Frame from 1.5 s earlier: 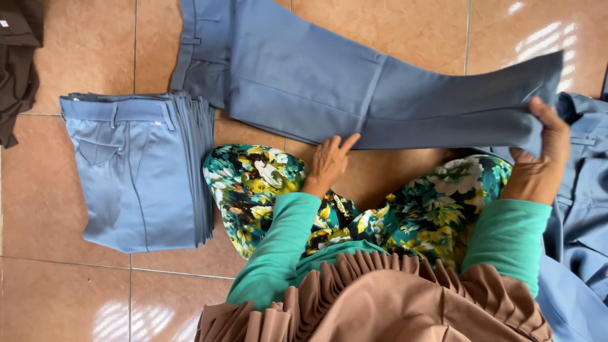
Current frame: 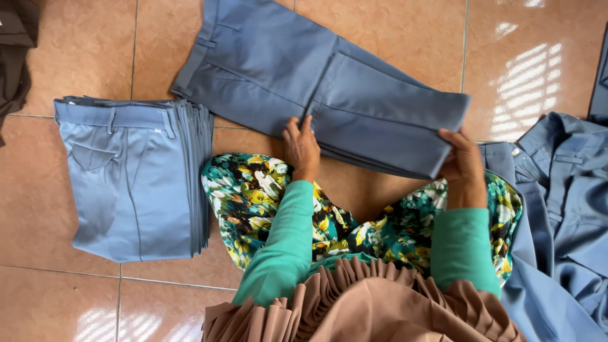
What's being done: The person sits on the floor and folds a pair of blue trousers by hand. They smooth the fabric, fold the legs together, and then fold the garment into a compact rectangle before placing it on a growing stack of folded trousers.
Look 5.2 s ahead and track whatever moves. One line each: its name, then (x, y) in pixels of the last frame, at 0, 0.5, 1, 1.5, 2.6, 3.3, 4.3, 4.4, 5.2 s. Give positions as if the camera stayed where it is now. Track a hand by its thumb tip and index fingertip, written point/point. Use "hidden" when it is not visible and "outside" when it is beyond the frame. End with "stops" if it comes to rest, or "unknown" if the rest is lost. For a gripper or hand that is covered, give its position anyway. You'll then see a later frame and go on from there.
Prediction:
blue trousers: (318, 90) (401, 115) (369, 112) (368, 108) (369, 90) (354, 113) (91, 182) (121, 182) (128, 179)
left hand: (312, 133)/(311, 117) (397, 173)/(405, 158) (314, 123)/(308, 121) (312, 135)/(290, 123) (379, 110)/(378, 100) (334, 144)/(317, 135) (83, 254)/(59, 248) (120, 252)/(102, 251) (164, 183)/(130, 173)
right hand: (440, 133)/(447, 117) (462, 100)/(478, 75) (378, 135)/(388, 118) (371, 158)/(388, 129) (369, 157)/(366, 148) (400, 134)/(390, 139) (162, 97)/(165, 71) (169, 126)/(170, 103) (168, 149)/(135, 121)

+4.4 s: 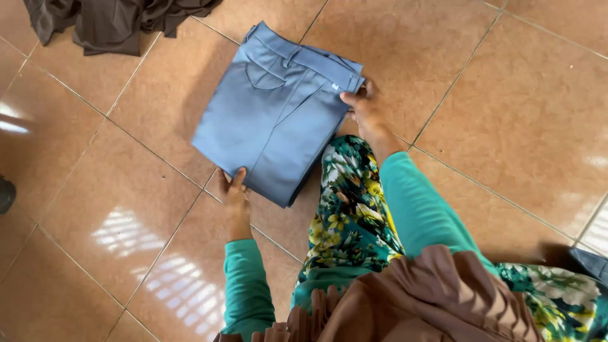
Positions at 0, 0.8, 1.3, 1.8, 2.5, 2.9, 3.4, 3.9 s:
blue trousers: (593, 264) (593, 264) (593, 264) (593, 264) (593, 264) outside outside outside
left hand: (242, 168)/(223, 159) (313, 133)/(296, 111) (370, 128)/(363, 102) (432, 150)/(430, 127) outside outside outside (600, 248)/(601, 240)
right hand: (345, 90)/(354, 73) (328, 108)/(330, 73) (375, 107)/(382, 78) (438, 149)/(458, 126) outside outside outside outside

